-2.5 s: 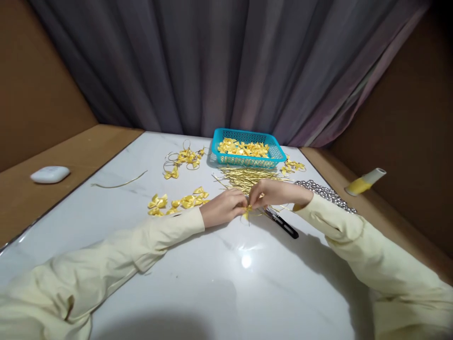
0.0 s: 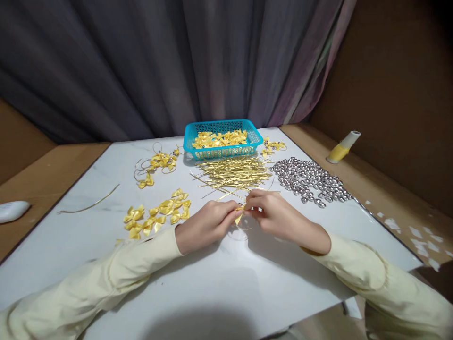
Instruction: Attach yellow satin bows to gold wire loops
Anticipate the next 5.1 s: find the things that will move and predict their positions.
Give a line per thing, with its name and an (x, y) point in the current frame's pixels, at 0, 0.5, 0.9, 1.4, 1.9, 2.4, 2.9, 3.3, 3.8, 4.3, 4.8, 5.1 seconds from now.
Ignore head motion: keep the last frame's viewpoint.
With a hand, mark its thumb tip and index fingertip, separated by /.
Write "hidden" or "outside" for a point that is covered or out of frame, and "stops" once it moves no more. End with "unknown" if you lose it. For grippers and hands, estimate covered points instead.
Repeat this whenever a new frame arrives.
yellow satin bow with gold wire loop: (239, 215) (240, 216) (240, 218) (240, 220) (233, 200) (232, 202) (234, 207) (235, 207) (230, 204) (235, 217) (236, 223) (235, 222)
thin needle with thread: hidden hidden hidden hidden hidden hidden hidden hidden (242, 209) (263, 210) (251, 203) (251, 207)
left hand: (240, 211)/(241, 220) (242, 215)/(242, 225) (239, 216)/(241, 228) (242, 220)/(239, 232) (238, 199)/(236, 208) (232, 203)/(229, 212) (233, 207)/(228, 219) (234, 207)/(230, 218) (230, 206)/(228, 215) (235, 217)/(229, 229) (237, 222)/(235, 231) (234, 221)/(232, 232)
right hand: (256, 213)/(248, 221) (254, 215)/(251, 224) (255, 216)/(250, 222) (253, 218)/(249, 223) (250, 192)/(246, 187) (242, 207)/(239, 214) (239, 210)/(243, 213) (240, 209)/(239, 216) (246, 200)/(248, 208) (258, 180)/(273, 189) (264, 190)/(272, 188) (258, 191)/(255, 192)

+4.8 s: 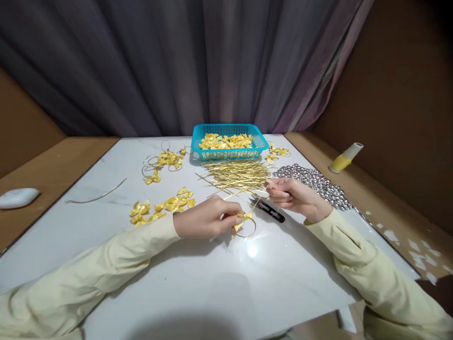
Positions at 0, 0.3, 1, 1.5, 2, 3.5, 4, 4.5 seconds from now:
yellow satin bow with gold wire loop: (242, 220) (241, 220) (239, 219) (241, 224) (245, 221) (248, 212) (251, 213) (249, 200)
thin needle with thread: (256, 203) (256, 207) (255, 219) (255, 228) (264, 226) (262, 227) stops
left hand: (242, 219)/(240, 229) (239, 218)/(237, 230) (238, 218)/(235, 229) (240, 223)/(238, 234) (245, 222)/(245, 231) (246, 214)/(252, 219) (243, 219)/(259, 215) (245, 202)/(249, 208)
right hand: (269, 191)/(277, 190) (264, 192)/(261, 193) (253, 219)/(254, 226) (252, 221)/(253, 227) (257, 221)/(260, 230) (251, 222)/(252, 232) (252, 220)/(256, 229) (249, 219)/(254, 231)

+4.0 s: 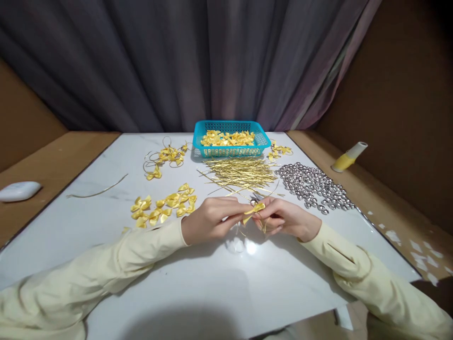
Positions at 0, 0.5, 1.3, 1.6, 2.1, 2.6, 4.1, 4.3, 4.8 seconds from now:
yellow satin bow with gold wire loop: (253, 211) (251, 197) (207, 156) (205, 157) (224, 176) (241, 199) (236, 179) (234, 175) (237, 181)
thin needle with thread: (263, 225) (261, 226) hidden hidden (257, 198) (253, 207) (233, 253) (231, 259) (251, 251)
left hand: (245, 217)/(261, 214) (248, 200)/(252, 206) (204, 162)/(209, 151) (201, 164)/(205, 156) (224, 176)/(224, 187) (236, 200)/(235, 217) (229, 182)/(236, 185) (224, 180)/(232, 180) (227, 182)/(237, 188)
right hand: (253, 218)/(258, 227) (251, 217)/(256, 229) (271, 212)/(268, 222) (268, 222)/(262, 225) (268, 203)/(264, 198) (260, 211)/(260, 218) (237, 258)/(242, 263) (233, 266)/(237, 274) (259, 255)/(256, 256)

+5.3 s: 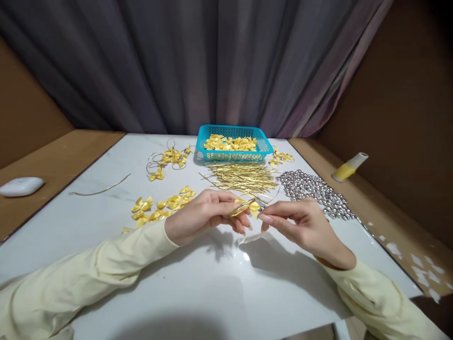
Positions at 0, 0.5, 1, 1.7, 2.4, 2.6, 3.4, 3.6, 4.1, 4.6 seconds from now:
yellow satin bow with gold wire loop: (251, 208) (251, 208) (254, 214) (253, 204) (253, 204) (253, 204) (254, 203) (253, 205) (253, 212) (256, 219)
left hand: (242, 206)/(249, 219) (246, 208)/(250, 221) (244, 212)/(250, 222) (244, 205)/(249, 215) (243, 205)/(248, 218) (243, 206)/(248, 218) (243, 204)/(251, 214) (244, 207)/(248, 220) (241, 211)/(250, 222) (249, 222)/(258, 233)
right hand: (265, 220)/(262, 229) (267, 219)/(265, 230) (270, 222)/(264, 230) (263, 225)/(262, 237) (263, 223)/(261, 237) (263, 223)/(261, 236) (265, 224)/(262, 235) (264, 226)/(261, 238) (262, 228)/(258, 235) (266, 231)/(260, 237)

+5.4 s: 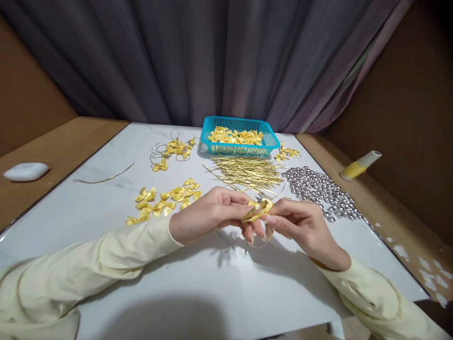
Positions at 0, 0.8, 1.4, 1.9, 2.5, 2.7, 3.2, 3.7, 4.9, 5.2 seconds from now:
yellow satin bow with gold wire loop: (260, 208) (260, 215) (259, 212) (249, 206) (248, 223) (246, 223) (245, 228) (248, 236) (246, 239) (248, 242)
thin needle with thread: hidden hidden hidden hidden hidden (284, 200) (372, 193) hidden hidden hidden
left hand: (260, 211)/(265, 226) (261, 218)/(265, 233) (260, 215)/(263, 229) (249, 209)/(242, 225) (247, 221)/(240, 238) (246, 221)/(239, 237) (241, 227)/(235, 243) (239, 236)/(233, 250) (245, 243)/(238, 256) (255, 240)/(240, 253)
right hand: (266, 220)/(265, 227) (281, 220)/(272, 236) (279, 215)/(265, 224) (270, 230)/(273, 231) (258, 220)/(266, 231) (287, 205)/(290, 225) (403, 167)/(396, 208) unknown

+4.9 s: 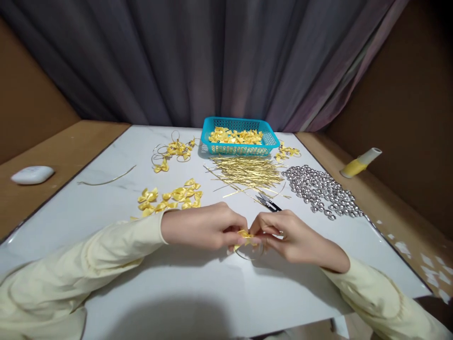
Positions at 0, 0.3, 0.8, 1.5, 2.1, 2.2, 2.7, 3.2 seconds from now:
yellow satin bow with gold wire loop: (245, 237) (247, 240) (251, 233) (252, 239) (253, 246) (254, 245) (255, 240) (253, 234)
left hand: (244, 241)/(238, 254) (254, 238)/(240, 250) (259, 238)/(249, 249) (257, 252)/(243, 237) (246, 244)/(233, 255) (247, 241)/(239, 250) (252, 242)/(246, 244) (259, 234)/(258, 225)
right hand: (257, 239)/(269, 244) (258, 238)/(281, 233) (261, 237)/(287, 225) (262, 245)/(281, 238) (264, 245)/(280, 243) (263, 244)/(278, 243) (263, 241)/(271, 244) (266, 235)/(269, 240)

